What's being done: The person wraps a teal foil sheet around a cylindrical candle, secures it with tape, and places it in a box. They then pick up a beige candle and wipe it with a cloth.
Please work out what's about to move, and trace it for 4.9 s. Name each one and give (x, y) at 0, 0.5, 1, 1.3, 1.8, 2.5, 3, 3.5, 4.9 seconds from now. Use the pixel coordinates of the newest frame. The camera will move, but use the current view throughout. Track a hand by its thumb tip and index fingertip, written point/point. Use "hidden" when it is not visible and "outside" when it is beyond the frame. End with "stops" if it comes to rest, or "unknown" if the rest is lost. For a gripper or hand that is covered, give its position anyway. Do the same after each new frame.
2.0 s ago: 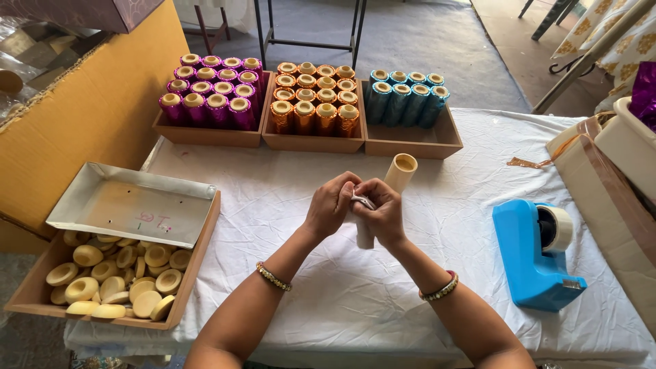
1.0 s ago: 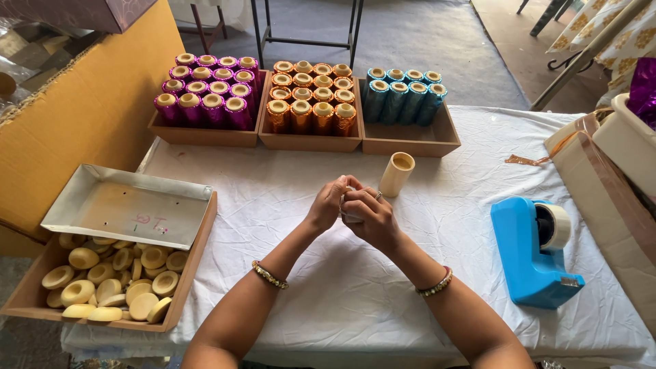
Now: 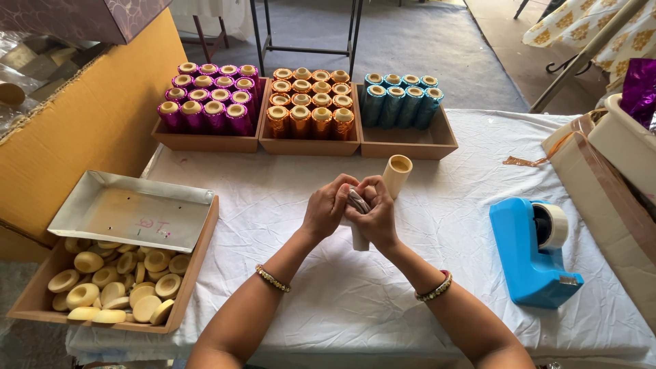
pale pinkish-white cloth: (359, 219) (356, 217) (355, 212) (357, 218) (359, 211) (352, 191) (353, 208) (360, 200) (343, 209)
small round beige cap: hidden hidden hidden hidden hidden (336, 195) (332, 201) (329, 207) hidden
left hand: (347, 183)/(355, 187) (346, 179)/(354, 189) (342, 177)/(355, 188) (343, 180)/(350, 184) (345, 180)/(352, 185) (332, 177)/(341, 191) (338, 181)/(339, 193) (339, 228)/(342, 204) (328, 178)/(341, 193)
right hand: (345, 205)/(359, 191) (340, 207)/(353, 193) (338, 213)/(347, 200) (346, 205)/(359, 187) (345, 202)/(357, 190) (356, 201)/(350, 196) (344, 210)/(339, 202) (357, 201)/(352, 195) (349, 194)/(348, 189)

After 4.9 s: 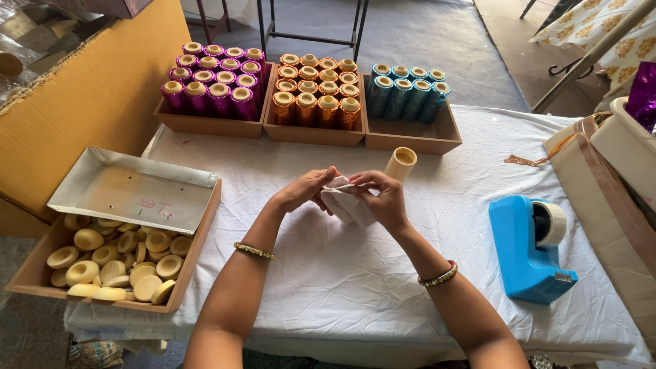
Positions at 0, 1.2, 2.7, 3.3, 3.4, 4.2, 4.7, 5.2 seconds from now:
pale pinkish-white cloth: (346, 202) (356, 193) (345, 219) (334, 203) (334, 203) (343, 213) stops
left hand: (333, 169)/(345, 186) (345, 192)/(355, 168) (342, 207)/(344, 189) (339, 181)/(334, 185) (337, 185)/(333, 182) (319, 202)/(326, 200) (330, 211)/(345, 197) (332, 223)/(350, 189)
right hand: (353, 187)/(352, 182) (374, 180)/(371, 161) (352, 196)/(351, 175) (338, 213)/(338, 204) (337, 214)/(337, 206) (347, 199)/(348, 181) (351, 211)/(354, 192) (346, 211)/(353, 189)

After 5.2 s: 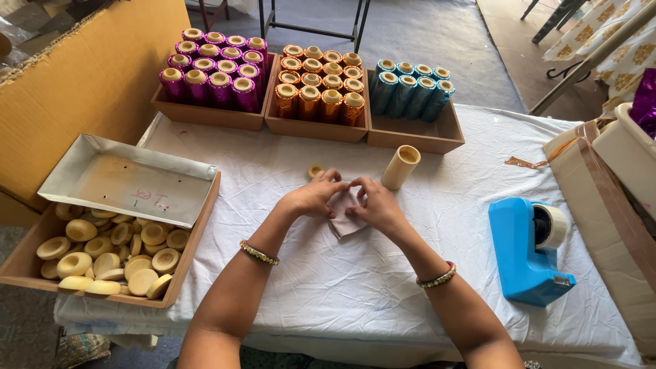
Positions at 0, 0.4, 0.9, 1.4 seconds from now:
pale pinkish-white cloth: (345, 213) (342, 204) (286, 196) (287, 204)
left hand: (331, 219)/(350, 186) (331, 202)/(336, 178) (285, 177)/(279, 157) (299, 197)/(301, 194)
right hand: (346, 208)/(354, 185) (349, 210)/(345, 182) (339, 206)/(343, 175) (344, 213)/(342, 202)

